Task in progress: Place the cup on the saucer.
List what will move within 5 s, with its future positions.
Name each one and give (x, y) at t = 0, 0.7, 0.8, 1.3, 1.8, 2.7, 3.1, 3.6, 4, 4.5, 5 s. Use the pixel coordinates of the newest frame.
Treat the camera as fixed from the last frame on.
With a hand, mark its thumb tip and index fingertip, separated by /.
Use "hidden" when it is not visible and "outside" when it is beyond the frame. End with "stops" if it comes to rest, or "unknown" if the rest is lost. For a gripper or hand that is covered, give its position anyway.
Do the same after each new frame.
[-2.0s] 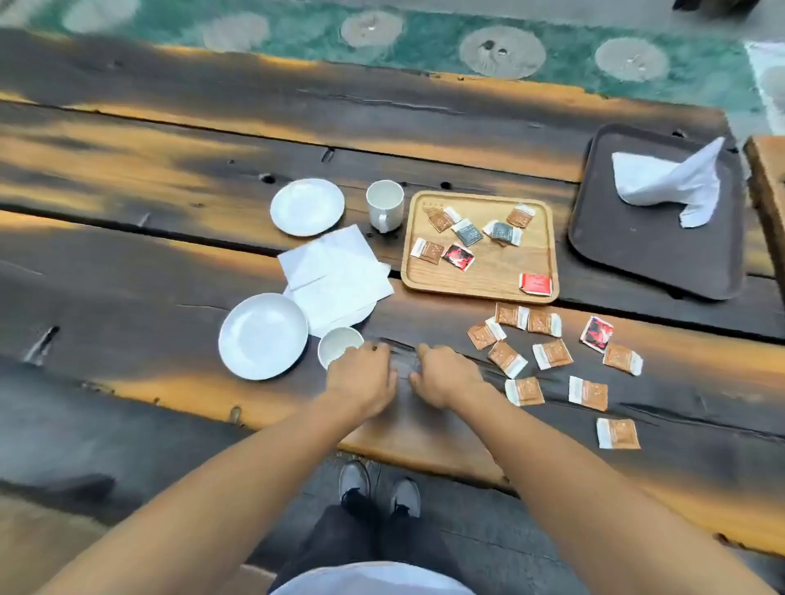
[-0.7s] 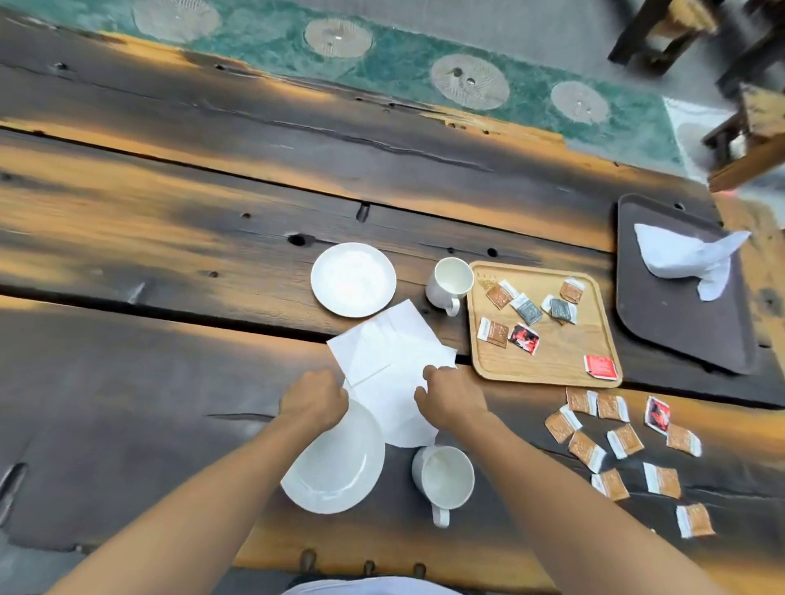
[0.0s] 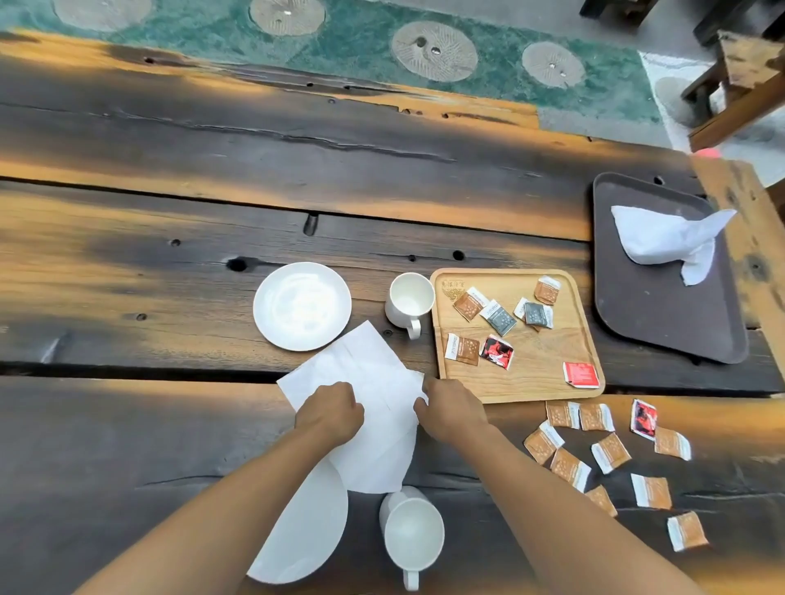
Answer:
white mug: (410, 302) (410, 302) (411, 300) (408, 301) (393, 292) (300, 287) (300, 280) (303, 284) (301, 289) stops
left hand: (352, 400)/(349, 405) (392, 317)/(380, 282) (393, 318)/(381, 275) (415, 323)/(393, 286) (407, 316)/(383, 282) (295, 301)/(297, 280) (298, 302)/(295, 268) (299, 313)/(294, 267) (304, 313)/(297, 268) (302, 312)/(296, 266) (275, 335)/(268, 313)
right hand: (421, 395)/(427, 391) (429, 319)/(434, 295) (424, 319)/(426, 287) (411, 324)/(415, 292) (398, 321)/(403, 281) (299, 298)/(313, 288) (299, 300)/(316, 280) (294, 310)/(315, 276) (294, 316)/(318, 280) (293, 317)/(317, 282) (341, 327)/(343, 300)

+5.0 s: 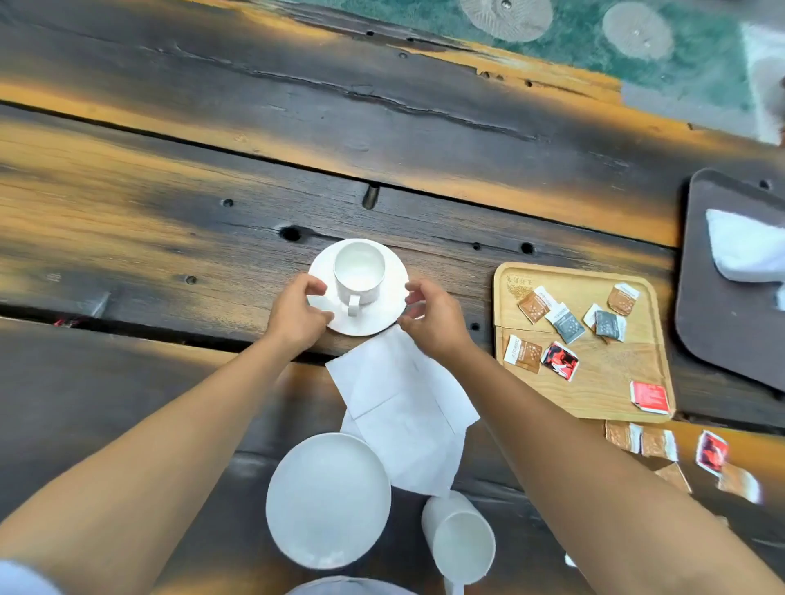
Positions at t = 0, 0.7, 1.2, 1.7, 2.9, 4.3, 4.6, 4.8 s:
white mug: (459, 539) (459, 539) (459, 539) (453, 541) (321, 514) (326, 522) stops
left hand: (330, 316)/(325, 293) (413, 517)/(425, 496) (432, 570)/(440, 508) (456, 587)/(459, 528) (302, 564)/(312, 491) (293, 546)/(320, 487) (283, 542)/(320, 488) (275, 516)/(315, 475)
right hand: (404, 317)/(407, 288) (510, 490)/(495, 471) (498, 560)/(479, 490) outside/(464, 528) (320, 570)/(324, 492) (335, 564)/(344, 483) (334, 566)/(341, 489) (345, 563)/(356, 472)

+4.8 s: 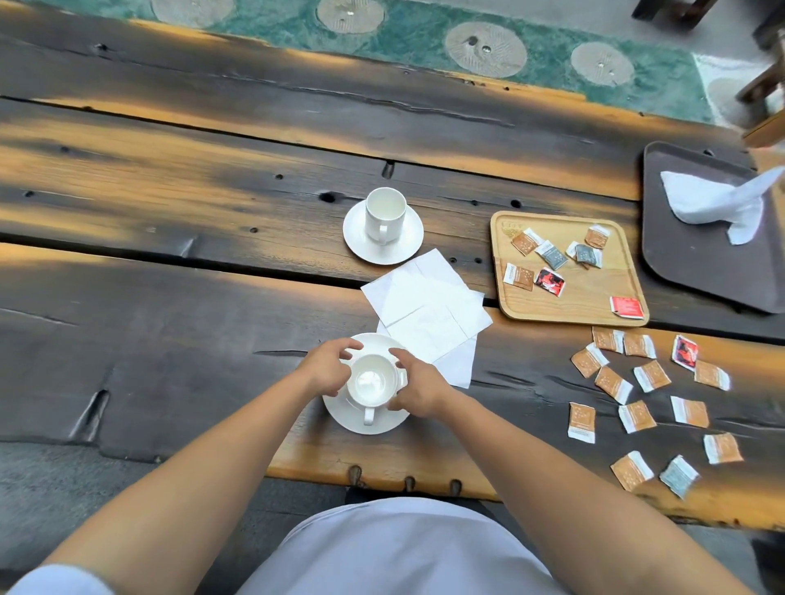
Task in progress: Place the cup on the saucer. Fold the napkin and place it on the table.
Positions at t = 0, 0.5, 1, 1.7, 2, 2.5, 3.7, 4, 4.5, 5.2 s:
white paper napkin: (426, 307) (426, 307) (421, 301) (433, 294) (444, 296) (451, 295) (456, 292) (454, 289) (453, 325) (464, 309)
left hand: (335, 367)/(362, 346) (366, 328)/(379, 326) (375, 313)/(374, 311) (414, 284)/(393, 279) (418, 299)/(409, 288) (417, 297)/(415, 289) (414, 284)/(420, 272) (409, 288)/(419, 277) (426, 300)/(426, 296) (432, 280)/(430, 275)
right hand: (389, 405)/(393, 349) (429, 351)/(429, 324) (455, 307)/(458, 288) (464, 288)/(468, 289) (466, 287)/(475, 286) (492, 288)/(492, 286) (498, 299)/(497, 287) (517, 319)/(500, 298) (495, 308)/(496, 304) (497, 299)/(495, 288)

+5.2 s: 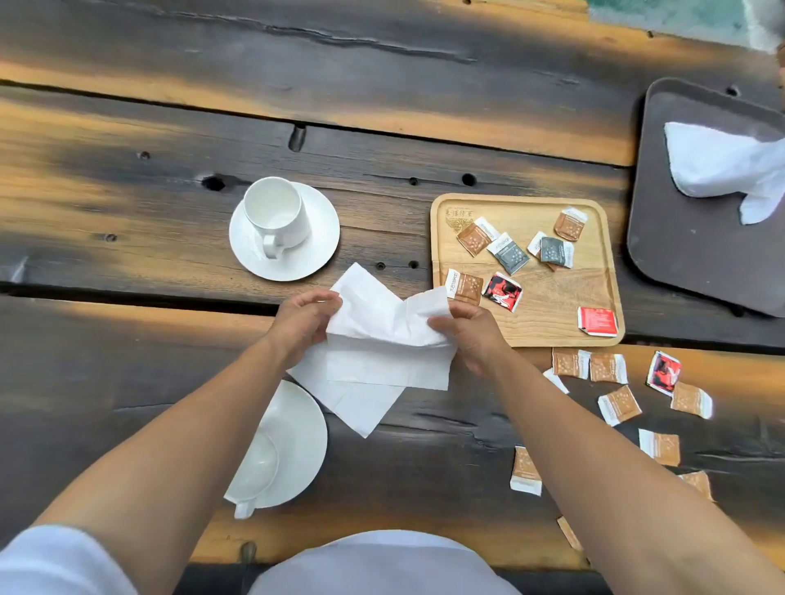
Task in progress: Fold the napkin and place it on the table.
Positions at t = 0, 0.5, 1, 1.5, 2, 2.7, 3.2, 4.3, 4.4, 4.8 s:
white paper napkin: (389, 337) (392, 341) (389, 344) (391, 345) (380, 340) (368, 369) (363, 360) (360, 354) (361, 353) (366, 348)
left hand: (343, 305)/(340, 297) (326, 318)/(333, 314) (337, 318)/(349, 303) (348, 312)/(347, 306) (332, 312)/(332, 321) (332, 341)/(324, 338) (313, 334)/(317, 333) (325, 348)/(314, 331) (323, 348)/(317, 333) (333, 327)/(333, 321)
right hand: (427, 328)/(426, 313) (444, 337)/(441, 328) (462, 342)/(446, 325) (451, 326)/(447, 325) (442, 317)/(443, 318) (416, 350)/(418, 347) (431, 346)/(428, 342) (403, 365)/(424, 347) (407, 366)/(422, 351) (403, 352)/(415, 324)

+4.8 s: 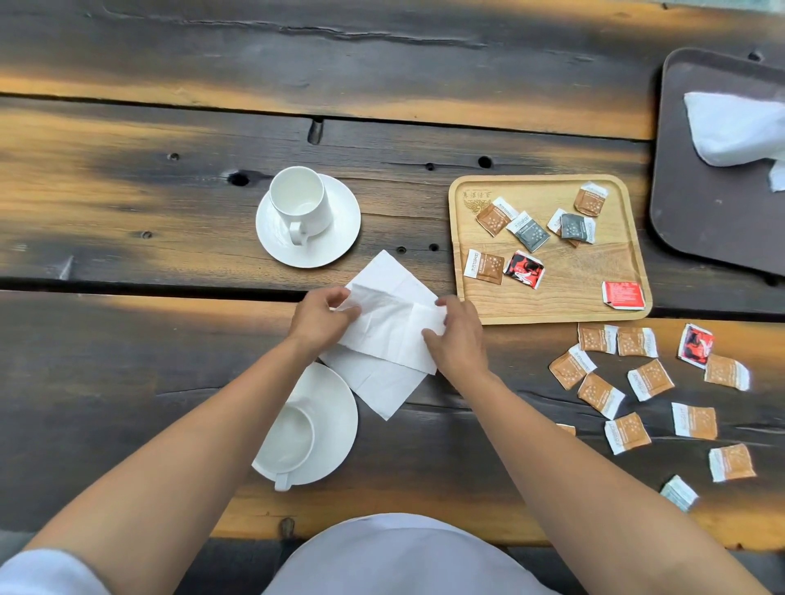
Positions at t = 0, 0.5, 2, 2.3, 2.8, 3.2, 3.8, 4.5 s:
white paper napkin: (391, 328) (403, 299) (395, 330) (394, 333) (397, 336) (402, 344) (395, 357) (275, 356)
left hand: (359, 307)/(359, 302) (365, 264)/(362, 273) (385, 300)/(389, 307) (379, 296)/(384, 309) (381, 304)/(386, 314) (391, 329)/(390, 320) (388, 324)/(380, 326) (246, 343)/(259, 362)
right hand: (427, 331)/(438, 303) (416, 305)/(415, 298) (418, 298)/(422, 301) (420, 303)/(420, 303) (420, 303)/(420, 304) (414, 309)/(417, 312) (394, 318)/(400, 323) (292, 370)/(296, 358)

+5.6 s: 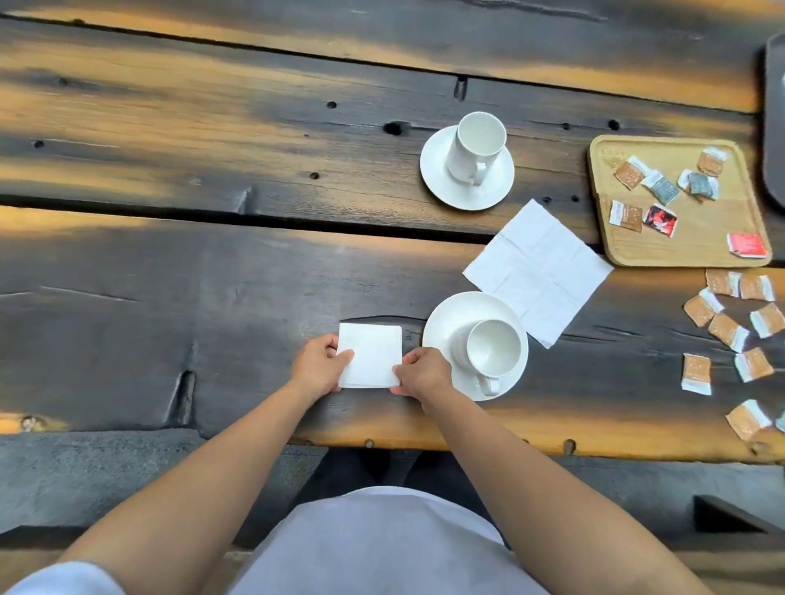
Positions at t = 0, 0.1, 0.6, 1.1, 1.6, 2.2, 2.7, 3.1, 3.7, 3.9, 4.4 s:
white paper napkin: (370, 356) (371, 355) (368, 359) (369, 361) (371, 335) stops
white paper napkin: (537, 271) (537, 271) (537, 271) (537, 271) (537, 271) (537, 271) (534, 273) (540, 266) (558, 250) (554, 258) (549, 265)
left hand: (349, 351)/(345, 356) (350, 349)/(344, 356) (350, 355)/(334, 361) (354, 339)/(341, 352) (437, 271)/(433, 283) (517, 259)/(521, 260) (519, 241)/(502, 230) (533, 229)/(519, 222) (510, 228)/(528, 212) (494, 242)/(518, 225) (517, 241)/(509, 225)
right hand: (399, 369)/(403, 365) (399, 372)/(403, 368) (403, 375)/(399, 375) (399, 362)/(402, 378) (488, 275)/(481, 284) (586, 300)/(587, 295) (592, 271)/(597, 272) (590, 245)/(604, 234) (618, 246)/(618, 233) (613, 274)/(609, 263) (614, 294)/(579, 282)

